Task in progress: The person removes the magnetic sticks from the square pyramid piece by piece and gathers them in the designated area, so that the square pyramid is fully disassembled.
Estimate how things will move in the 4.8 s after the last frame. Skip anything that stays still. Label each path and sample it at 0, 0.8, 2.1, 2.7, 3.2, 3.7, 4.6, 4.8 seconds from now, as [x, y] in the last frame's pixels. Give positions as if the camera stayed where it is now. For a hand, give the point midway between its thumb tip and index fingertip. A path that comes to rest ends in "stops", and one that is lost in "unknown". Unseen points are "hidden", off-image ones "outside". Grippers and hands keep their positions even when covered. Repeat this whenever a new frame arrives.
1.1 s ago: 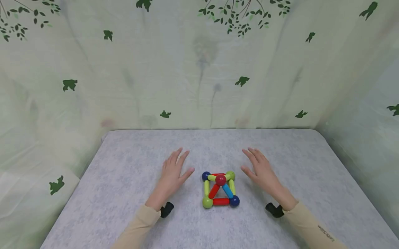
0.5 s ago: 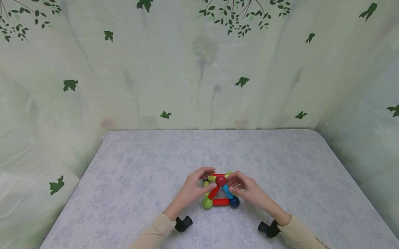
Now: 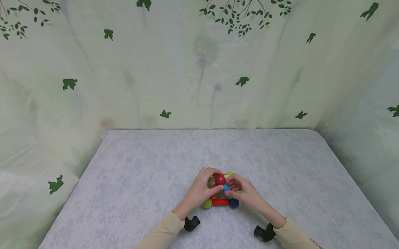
red magnetic ball: [220, 180] [217, 178] [216, 180] [216, 179] [216, 178] [215, 179] [218, 178] [215, 174]
blue magnetic stick: [227, 190] [224, 190] [213, 200] [207, 196] [206, 195] [203, 197] [205, 180] [207, 178]
lime magnetic stick: [228, 176] [226, 177] [223, 187] [221, 191] [220, 194] [217, 197] [205, 193] [208, 191]
lime magnetic stick: [212, 178] [209, 176] hidden [222, 176] [223, 179] [224, 181] [223, 188] [222, 190]
red magnetic stick: [213, 193] [210, 192] [207, 184] [206, 180] [208, 177] hidden hidden hidden
green magnetic ball: [230, 174] [229, 176] [231, 196] [227, 203] [226, 206] [221, 209] [201, 201] [201, 202]
lime magnetic stick: hidden hidden [222, 203] [214, 204] [212, 205] [207, 205] [202, 191] [201, 188]
dark blue magnetic ball: [233, 203] [231, 205] [211, 214] [200, 206] [199, 205] [194, 202] hidden hidden
dark blue magnetic ball: hidden hidden hidden [225, 175] [226, 177] [229, 182] [227, 202] [229, 204]
green magnetic ball: [207, 204] [204, 201] hidden hidden hidden hidden [223, 174] [226, 177]
red magnetic stick: [220, 203] [218, 203] [206, 203] [200, 197] [200, 196] [203, 184] hidden hidden
red magnetic stick: hidden hidden hidden hidden [227, 196] [225, 195] [214, 200] [215, 202]
left hand: [218, 181] [215, 179] [215, 180] [213, 179] [213, 178] [214, 180] [214, 178] [212, 175]

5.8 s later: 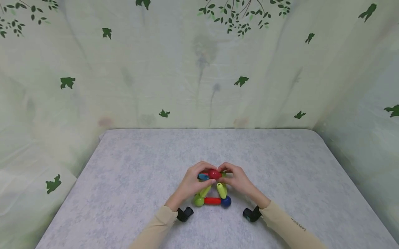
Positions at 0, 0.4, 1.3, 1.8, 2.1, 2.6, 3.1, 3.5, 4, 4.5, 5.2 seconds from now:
red magnetic ball: [214, 175] [205, 165] [197, 155] [199, 149] [201, 146] stops
blue magnetic stick: [203, 177] [203, 177] [203, 177] [203, 177] [203, 177] [203, 177] [203, 177] [203, 177] [208, 179] [208, 174] [187, 159]
left hand: [211, 175] [201, 166] [192, 155] [194, 147] [195, 145] [197, 144] [195, 145] [201, 167] [204, 180] [204, 176] [183, 159]
right hand: [211, 176] [214, 177] [217, 176] stops

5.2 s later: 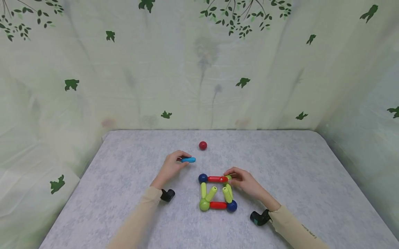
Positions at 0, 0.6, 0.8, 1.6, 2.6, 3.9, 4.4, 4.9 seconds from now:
blue magnetic stick: [188, 160] [180, 152] stops
lime magnetic stick: [211, 194] [211, 194] [211, 194] [211, 194] [211, 195] [178, 159] [178, 154] [179, 154]
left hand: [185, 160] [175, 151] [175, 150] [184, 160] [208, 195] [173, 159] [173, 154] [175, 153]

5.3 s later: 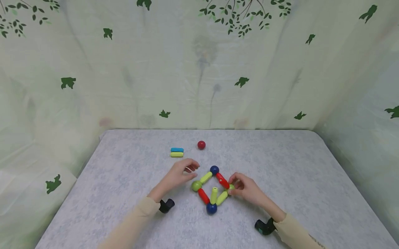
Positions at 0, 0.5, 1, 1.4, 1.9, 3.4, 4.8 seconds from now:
lime magnetic stick: [214, 196] [208, 194] [208, 194] [208, 190] [193, 172] [177, 158] [177, 158]
red magnetic stick: [224, 184] [223, 189] [223, 189] [223, 190] [224, 193] stops
green magnetic ball: [196, 186] [199, 178] [200, 177] [200, 177] [203, 180] stops
lime magnetic stick: [206, 178] [211, 176] [212, 176] [212, 177] [215, 179] stops
dark blue magnetic ball: [214, 170] [222, 173] [223, 174] [223, 175] [226, 176] stops
dark blue magnetic ball: [211, 208] [202, 207] stops
green magnetic ball: [231, 188] [229, 198] [228, 200] [228, 200] [230, 204] stops
red magnetic stick: [219, 177] [224, 181] [225, 182] [226, 185] [229, 190] stops
lime magnetic stick: [222, 198] [216, 201] [215, 201] [215, 203] stops
left hand: [192, 170] [204, 194] [205, 195] [205, 190] [189, 173] [171, 157] [219, 198]
right hand: [223, 188] [221, 195] [223, 183] [217, 175] [220, 178] stops

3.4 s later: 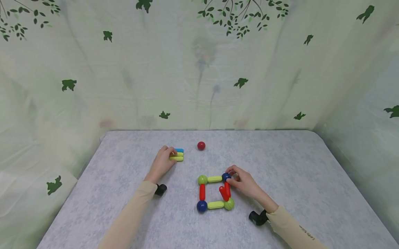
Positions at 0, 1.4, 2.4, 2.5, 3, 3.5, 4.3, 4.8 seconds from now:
red magnetic stick: [224, 194] [223, 195] [190, 169] [184, 166] [177, 163] stops
left hand: [171, 158] [218, 198] [185, 170] [180, 167] [171, 163] [171, 162] [198, 184] [200, 183]

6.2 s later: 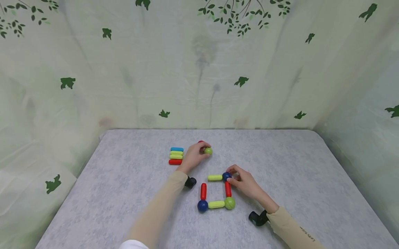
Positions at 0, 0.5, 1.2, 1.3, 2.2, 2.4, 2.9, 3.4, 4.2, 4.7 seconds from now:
lime magnetic stick: [215, 178] [215, 178] [216, 178] [216, 178] [215, 177] [212, 175] [188, 169] [174, 166] stops
left hand: [204, 151] [205, 150] [209, 175] [210, 177] [209, 177] [207, 175] [184, 169] [169, 166] [189, 179] [200, 194]

